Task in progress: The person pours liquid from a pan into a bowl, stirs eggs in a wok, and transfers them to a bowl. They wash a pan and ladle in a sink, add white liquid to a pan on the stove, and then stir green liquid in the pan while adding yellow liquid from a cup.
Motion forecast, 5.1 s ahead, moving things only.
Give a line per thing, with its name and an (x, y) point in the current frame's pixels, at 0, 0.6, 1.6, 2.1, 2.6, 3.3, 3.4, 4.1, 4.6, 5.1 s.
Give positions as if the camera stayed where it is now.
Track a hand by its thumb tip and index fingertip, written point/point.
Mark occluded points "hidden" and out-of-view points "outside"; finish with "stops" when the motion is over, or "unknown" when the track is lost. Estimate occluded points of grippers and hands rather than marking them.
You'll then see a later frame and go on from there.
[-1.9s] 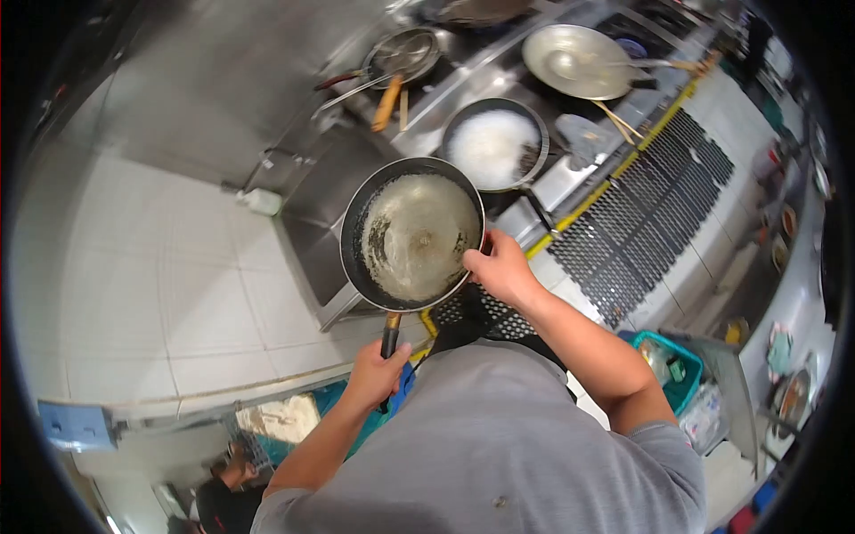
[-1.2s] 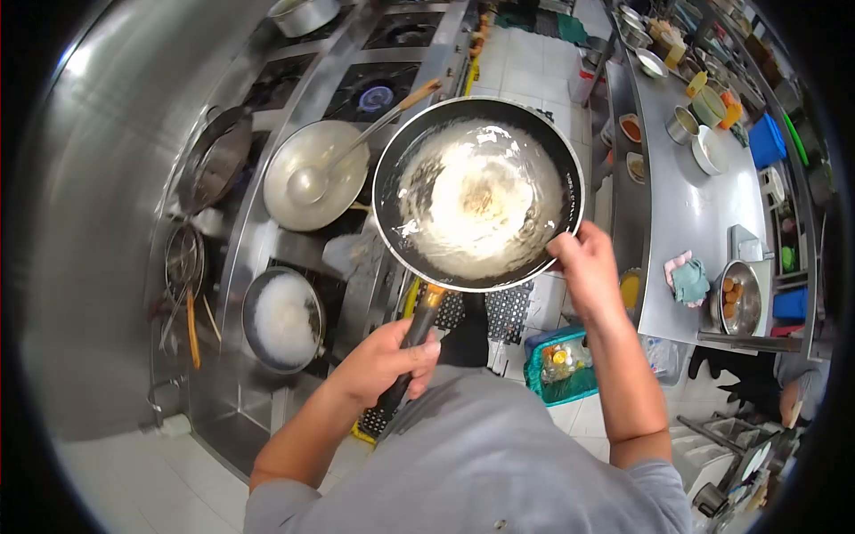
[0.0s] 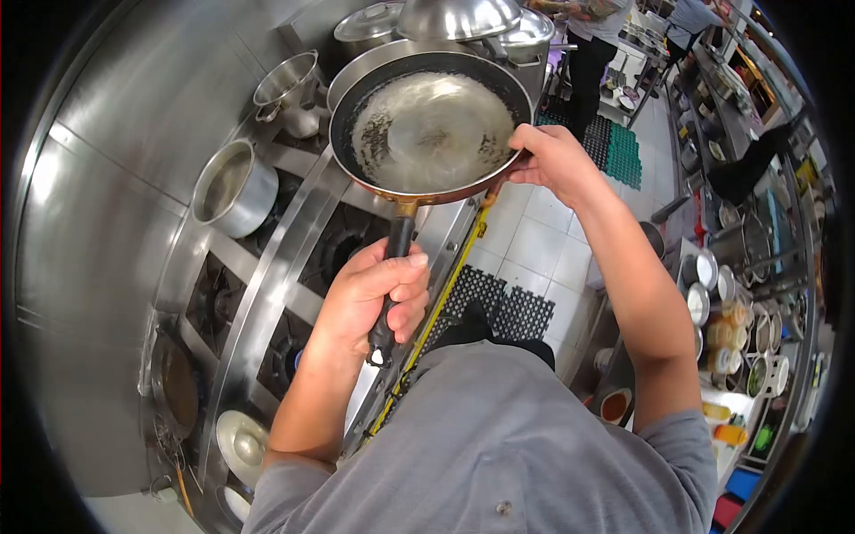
red frying pan with black handle: (430, 128) (402, 70) (373, 74) (301, 99) (337, 236) (343, 247) stops
domed steel steamer lid: (458, 15) (458, 15) (455, 18) (429, 10) (402, 78) (400, 79) (400, 79) (393, 88) stops
long steel ladle with wooden grip: (251, 450) (251, 450) (251, 450) (251, 450) (251, 450) (251, 450) (251, 450) (251, 450) (285, 459) (235, 526)
left hand: (417, 255)/(412, 265) (437, 90)/(433, 96) (448, 92)/(441, 101) (410, 102)/(411, 112) (412, 242)/(414, 248) (407, 324)/(425, 323) (445, 370)/(454, 373) (474, 468)/(476, 465) outside (287, 489)/(293, 491)
right hand: (513, 137)/(504, 147) outside outside outside (385, 24)/(372, 20) (383, 29)/(375, 22) (384, 29)/(376, 20) (405, 410)/(405, 404) (357, 421)/(353, 424) (286, 487)/(298, 487)

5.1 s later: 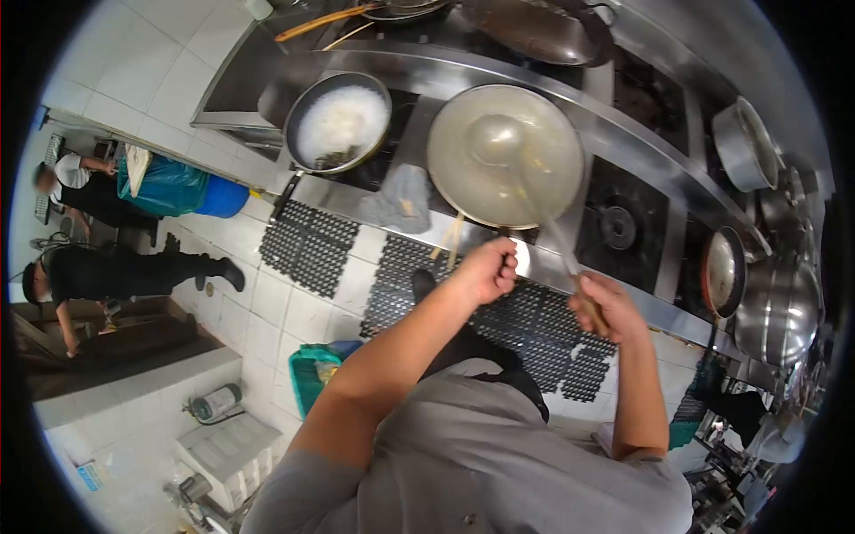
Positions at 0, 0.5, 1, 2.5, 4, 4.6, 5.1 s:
silver wok with black handle: (505, 156) (376, 118) (183, 76) (272, 67) stops
long steel ladle with wooden grip: (545, 220) (280, 69) (113, 88) (226, 51) (220, 37) (221, 52) (223, 45)
brown bamboo wok brush: hidden hidden hidden (274, 91) (274, 33) stops
left hand: (515, 244)/(511, 253) (296, 231)/(279, 241) (144, 143)/(137, 151) (286, 8)/(287, 8) (236, 68)/(239, 76) (229, 91)/(231, 95) (221, 85)/(229, 76)
right hand: (584, 281)/(572, 290) (559, 275)/(579, 252) (191, 158)/(214, 132) (243, 97)/(255, 104) (273, 55)/(285, 48) (280, 45)/(290, 35) (279, 44)/(287, 36)

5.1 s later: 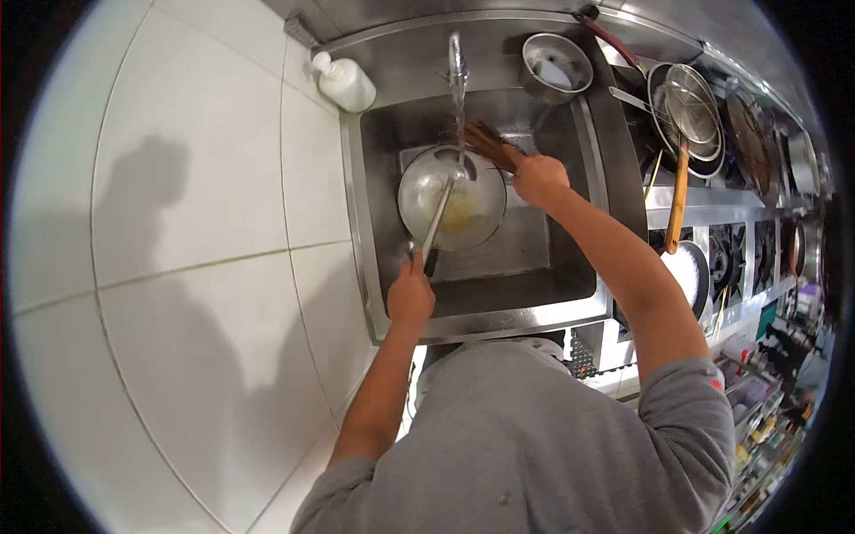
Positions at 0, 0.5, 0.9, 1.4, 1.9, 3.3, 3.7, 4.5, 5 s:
long steel ladle with wooden grip: (436, 223) (436, 216) (423, 220) (437, 225) (448, 229) (451, 236) (468, 208) (520, 241) (588, 371)
brown bamboo wok brush: (493, 147) (494, 151) (480, 156) (483, 124) (511, 166) (526, 204) (549, 265) (570, 280) hidden
left hand: (424, 277)/(418, 251) (430, 262)/(422, 239) (423, 272)/(412, 250) (410, 292)/(411, 265) (413, 303)/(413, 277) (436, 268)/(450, 265) (453, 222)/(471, 225) (435, 96)/(433, 90) (430, 124)/(437, 121)
right hand: (523, 182)/(512, 158) (517, 188)/(504, 157) (520, 189)/(513, 162) (528, 155)/(506, 129) (541, 172)/(517, 150) (535, 241)/(539, 222) (548, 279)/(550, 266) (532, 311)/(544, 275) (568, 442)/(577, 432)

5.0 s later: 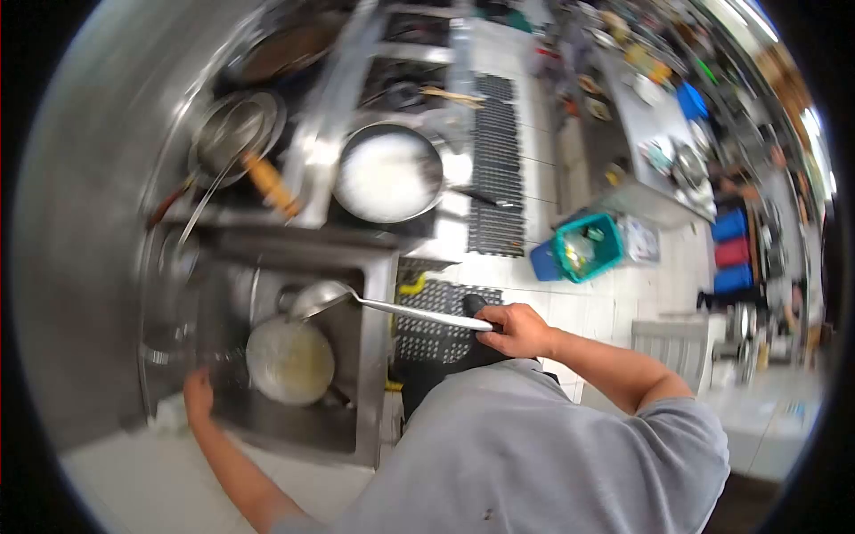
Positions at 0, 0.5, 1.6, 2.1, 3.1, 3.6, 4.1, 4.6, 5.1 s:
long steel ladle with wooden grip: (401, 311) (615, 218) (621, 45) (617, 45) (613, 53) (591, 39) (559, 36) (531, 29) (501, 59)
small steel bowl of white liquid: hidden hidden (611, 26) (608, 26) (594, 22) (572, 10) (519, 14) (494, 15) (487, 80)
left hand: (203, 375)/(204, 367) (526, 208)/(523, 211) (566, 38)/(559, 37) (597, 34)/(594, 35) (573, 30)/(569, 30) (550, 24)/(546, 23) (505, 33)/(500, 32) (485, 37)/(478, 37) (491, 98)/(478, 102)
right hand: (485, 338)/(481, 324) (622, 271)/(617, 266) (620, 51)/(621, 57) (617, 51)/(619, 57) (621, 67)/(624, 74) (611, 63)/(615, 67) (581, 53)/(586, 58) (566, 41)/(570, 42) (535, 58)/(531, 54)

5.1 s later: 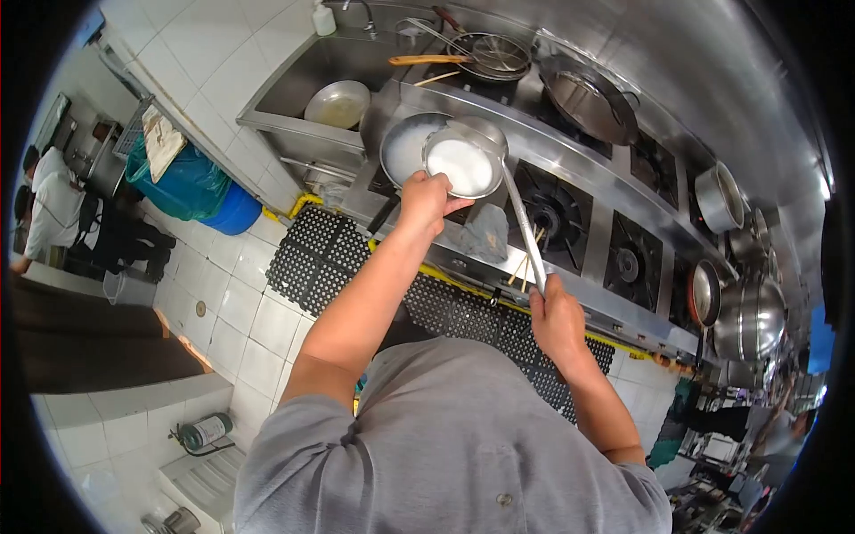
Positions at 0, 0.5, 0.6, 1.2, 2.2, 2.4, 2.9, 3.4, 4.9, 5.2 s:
long steel ladle with wooden grip: (522, 224) (454, 199) (452, 195) (518, 189) (560, 204) (558, 201) (547, 210) (552, 209) (479, 155) (481, 171)
small steel bowl of white liquid: (462, 163) (415, 150) (416, 147) (459, 145) (517, 166) (518, 162) (518, 162) (516, 167) (400, 147) (361, 161)
left hand: (449, 180)/(449, 174) (411, 167)/(411, 160) (411, 165)/(411, 157) (448, 165)/(449, 160) (514, 185)/(505, 184) (512, 165)/(509, 165) (439, 72)/(446, 79) (511, 183)/(505, 182) (391, 166)/(390, 166) (354, 187)/(354, 187)
right hand: (537, 293)/(547, 293) (470, 243)/(471, 253) (472, 240)/(474, 250) (538, 241)/(550, 246) (567, 238)/(573, 247) (565, 236)/(572, 241) (544, 248)/(553, 255) (556, 245)/(565, 248) (502, 182)/(501, 191) (489, 195)/(496, 205)

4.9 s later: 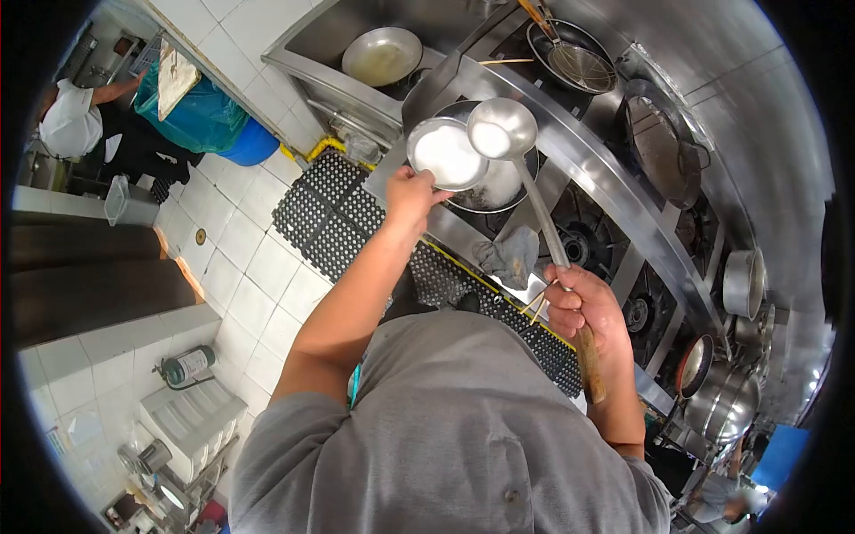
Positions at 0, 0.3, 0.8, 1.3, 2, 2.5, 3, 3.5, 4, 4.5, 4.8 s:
long steel ladle with wooden grip: (545, 223) (536, 219) (512, 231) (552, 227) (511, 236) (532, 217) (498, 244) (540, 217) (506, 226) (530, 222) (540, 218)
small steel bowl of white liquid: (448, 154) (396, 163) (341, 204) (343, 210) (337, 208) (337, 213) (338, 216) (344, 220) (346, 222) (355, 210) (362, 203)
left hand: (431, 174)/(429, 170) (381, 190)/(381, 187) (331, 231)/(331, 231) (334, 237)/(332, 233) (327, 234)/(327, 234) (328, 239)/(329, 234) (327, 242)/(328, 240) (331, 246)/(332, 245) (332, 250)/(333, 247) (340, 236)/(340, 233) (347, 227)/(346, 225)
right hand: (560, 270)/(554, 278) (536, 252)/(538, 264) (518, 246)/(515, 255) (550, 258)/(558, 272) (516, 260)/(516, 268) (526, 247)/(531, 260) (513, 261)/(509, 268) (537, 243)/(537, 253) (507, 246)/(507, 255) (532, 253)/(532, 262) (534, 246)/(537, 256)

